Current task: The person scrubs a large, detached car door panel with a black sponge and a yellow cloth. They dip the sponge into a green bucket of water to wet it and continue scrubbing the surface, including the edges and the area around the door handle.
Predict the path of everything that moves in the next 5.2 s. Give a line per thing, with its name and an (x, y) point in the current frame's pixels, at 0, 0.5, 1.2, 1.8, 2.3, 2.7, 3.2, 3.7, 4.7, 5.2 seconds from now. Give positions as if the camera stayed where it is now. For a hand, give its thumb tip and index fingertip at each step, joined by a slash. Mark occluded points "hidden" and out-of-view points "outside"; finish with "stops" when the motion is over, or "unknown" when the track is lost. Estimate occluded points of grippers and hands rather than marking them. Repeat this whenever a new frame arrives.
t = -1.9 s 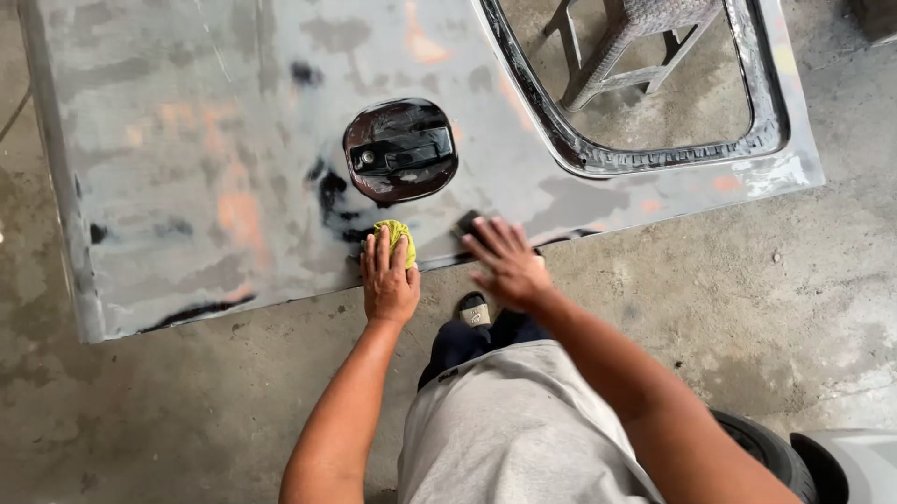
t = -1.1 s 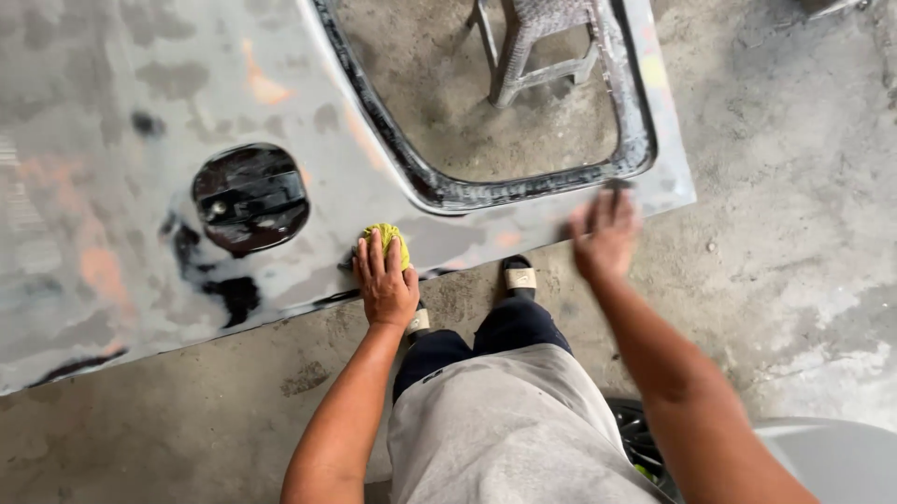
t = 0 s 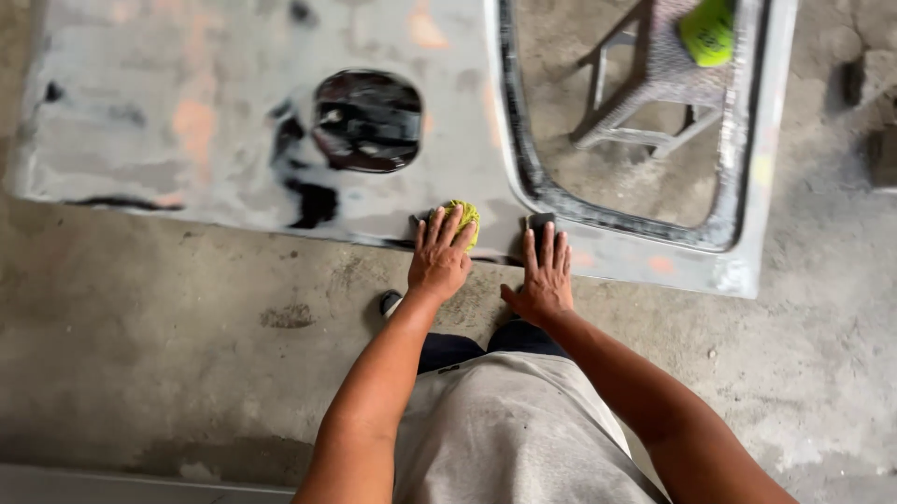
black sanding sponge: (541, 230) (309, 224) (135, 147) (65, 103) (58, 125) (75, 75) outside outside outside outside
yellow cloth: (457, 224) (309, 217) (171, 182) (120, 134) (126, 151) (131, 121) (112, 100) (78, 7) outside outside
left hand: (464, 253)/(472, 222) (272, 245)/(269, 215) (89, 186)/(57, 158) (30, 123)/(20, 90) outside/(5, 118) outside/(7, 81) outside outside outside outside
right hand: (502, 289)/(531, 229) (323, 265)/(298, 233) (142, 203)/(134, 155) (67, 160)/(65, 112) (34, 176)/(52, 135) (49, 100)/(73, 77) outside outside outside outside

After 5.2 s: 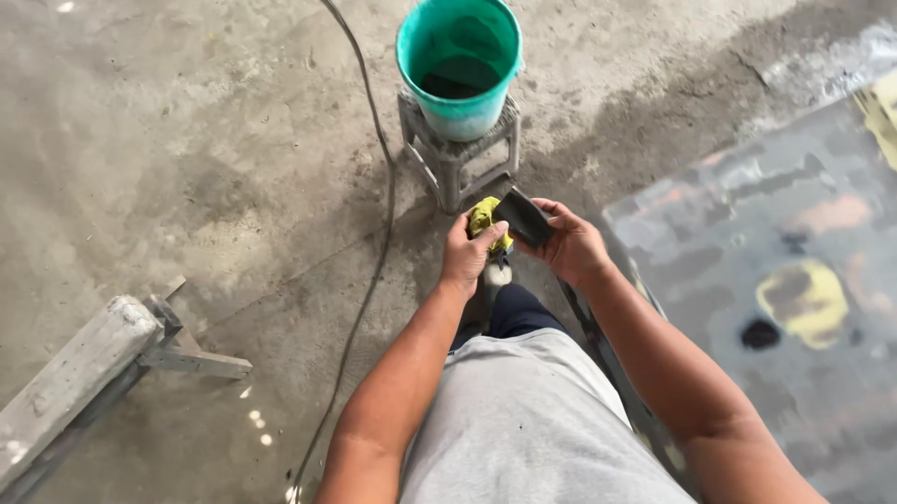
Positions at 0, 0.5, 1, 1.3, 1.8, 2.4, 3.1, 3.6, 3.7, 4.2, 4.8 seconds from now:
black sanding sponge: (523, 217) (489, 72) (474, 47) (445, 23) outside (427, 55) (432, 41) (431, 36) (423, 28) (431, 39) (444, 41)
yellow cloth: (488, 224) (457, 131) (469, 66) (469, 66) (469, 66) (469, 66) (458, 41) (452, 14) (468, 33) outside (462, 18)
left hand: (501, 224)/(491, 208) (460, 76)/(451, 71) (461, 46)/(464, 55) (438, 22)/(440, 26) (433, 0)/(431, 9) (423, 51)/(428, 56) (431, 41)/(433, 41) (431, 37)/(433, 40) (422, 24)/(423, 29) (431, 38)/(432, 38) (446, 41)/(452, 45)
right hand: (554, 219)/(532, 202) (517, 64)/(494, 63) (500, 39)/(485, 32) (463, 23)/(460, 27) outside/(446, 1) (457, 74)/(464, 66) (462, 55)/(467, 55) (471, 11)/(473, 22) (473, 49)/(475, 52) outside/(471, 1) (469, 3)/(477, 21)

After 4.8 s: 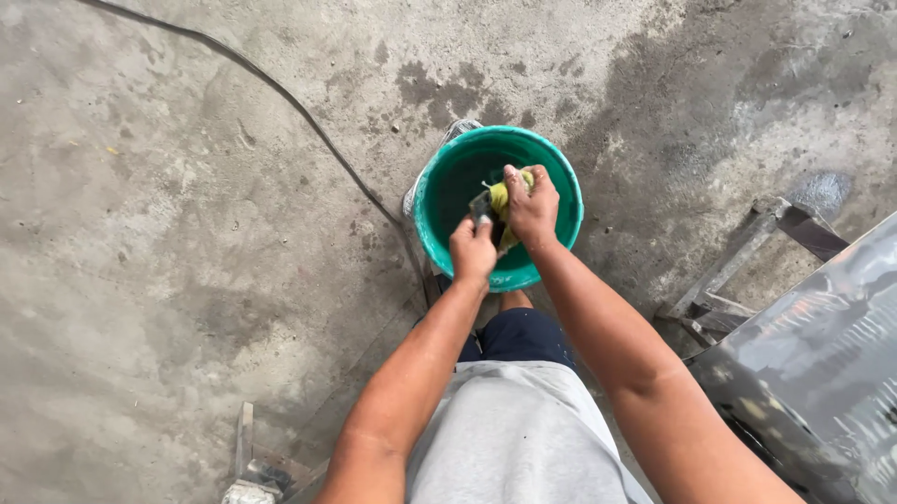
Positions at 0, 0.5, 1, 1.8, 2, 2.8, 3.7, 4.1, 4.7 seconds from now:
black sanding sponge: (482, 210) (456, 212) (504, 195) (457, 212) (472, 194) (586, 216) (876, 392) outside outside
yellow cloth: (509, 200) (498, 203) (530, 184) (505, 203) (532, 208) (619, 230) (892, 409) outside outside
left hand: (488, 215)/(491, 208) (457, 215)/(454, 204) (511, 203)/(516, 191) (459, 217)/(456, 207) (474, 199)/(478, 191) (586, 227)/(593, 222) (865, 398)/(884, 382) outside outside
right hand: (507, 169)/(519, 176) (504, 208)/(507, 193) (524, 164)/(527, 166) (518, 212)/(513, 199) (581, 194)/(562, 187) (639, 205)/(634, 193) (827, 397)/(853, 375) outside outside

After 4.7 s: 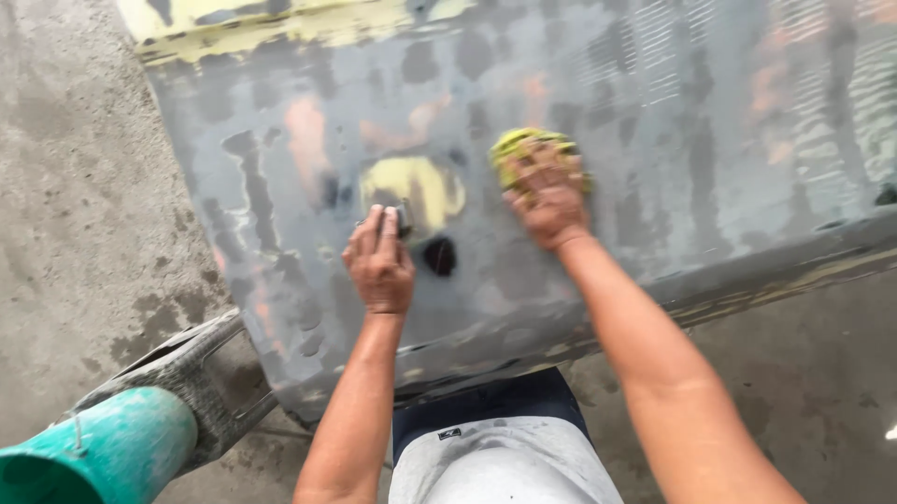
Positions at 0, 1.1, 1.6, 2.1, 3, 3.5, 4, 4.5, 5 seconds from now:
black sanding sponge: (394, 220) (684, 78) (601, 19) outside (697, 69) (788, 97) (738, 18) (685, 4) outside
yellow cloth: (538, 162) (770, 23) outside outside outside (885, 0) outside stops
left hand: (395, 241)/(389, 210) (713, 129)/(688, 72) (650, 49)/(614, 5) (663, 6)/outside (749, 103)/(710, 60) (822, 144)/(794, 99) (785, 47)/(747, 8) outside (819, 16)/outside
right hand: (509, 199)/(513, 159) (712, 55)/(741, 5) (728, 39)/outside (762, 13)/outside (761, 8)/outside (843, 44)/outside (853, 25)/outside stops

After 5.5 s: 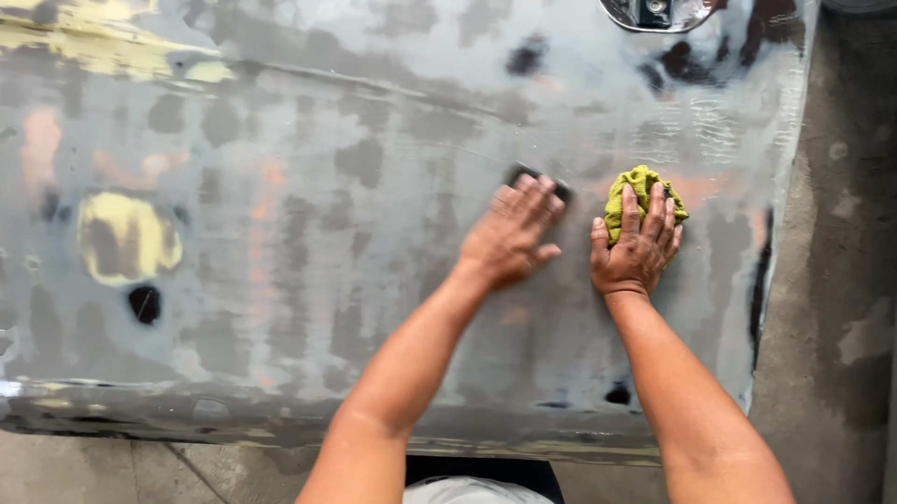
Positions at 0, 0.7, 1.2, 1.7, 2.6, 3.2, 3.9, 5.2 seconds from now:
black sanding sponge: (538, 190) (518, 255) (546, 270) (538, 290) (543, 353) (496, 390) (673, 420) (651, 365)
yellow cloth: (642, 204) (645, 205) (649, 201) (746, 263) (718, 353) (725, 351) (735, 346) (728, 252)
left hand: (560, 251)/(550, 188) (524, 291)/(503, 237) (552, 330)/(557, 280) (579, 323)/(564, 285) (584, 385)/(563, 347) (541, 401)/(503, 376) (687, 482)/(685, 428) (691, 395)/(658, 356)
right hand: (597, 220)/(629, 186) (604, 222)/(632, 186) (607, 217)/(633, 182) (701, 284)/(725, 248) (689, 377)/(694, 346) (687, 373)/(704, 338) (710, 364)/(722, 336) (707, 282)/(706, 246)

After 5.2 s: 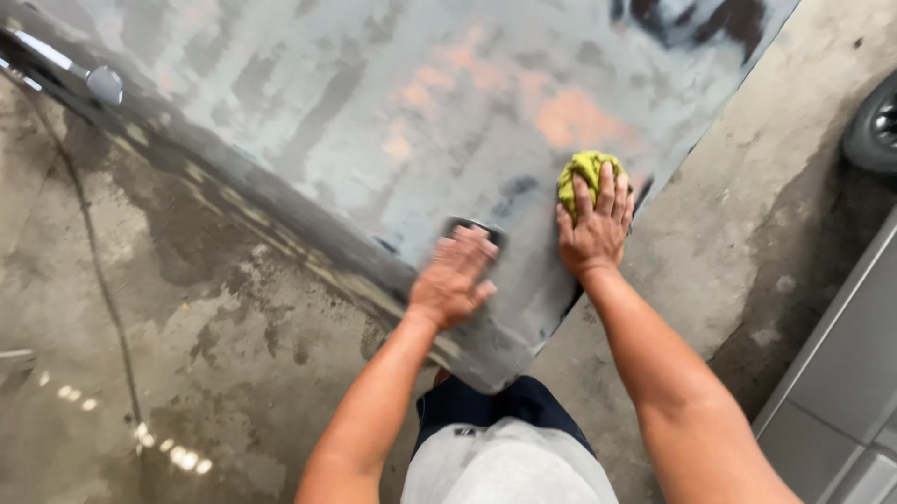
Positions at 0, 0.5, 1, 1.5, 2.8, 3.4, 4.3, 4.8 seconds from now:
black sanding sponge: (474, 238) (428, 192) (449, 166) (577, 65) (664, 12) (476, 154) (607, 50) (560, 97)
yellow cloth: (591, 185) (569, 187) outside outside outside (629, 78) outside outside
left hand: (490, 282)/(483, 234) (473, 211)/(444, 180) (516, 150)/(473, 137) (635, 101)/(599, 57) (689, 71)/(684, 23) (539, 120)/(494, 119) (666, 67)/(621, 44) (613, 76)/(563, 76)
right hand: (562, 205)/(578, 171) (559, 217)/(561, 182) (659, 28)/outside (672, 16)/outside outside (671, 93)/(619, 85) outside outside

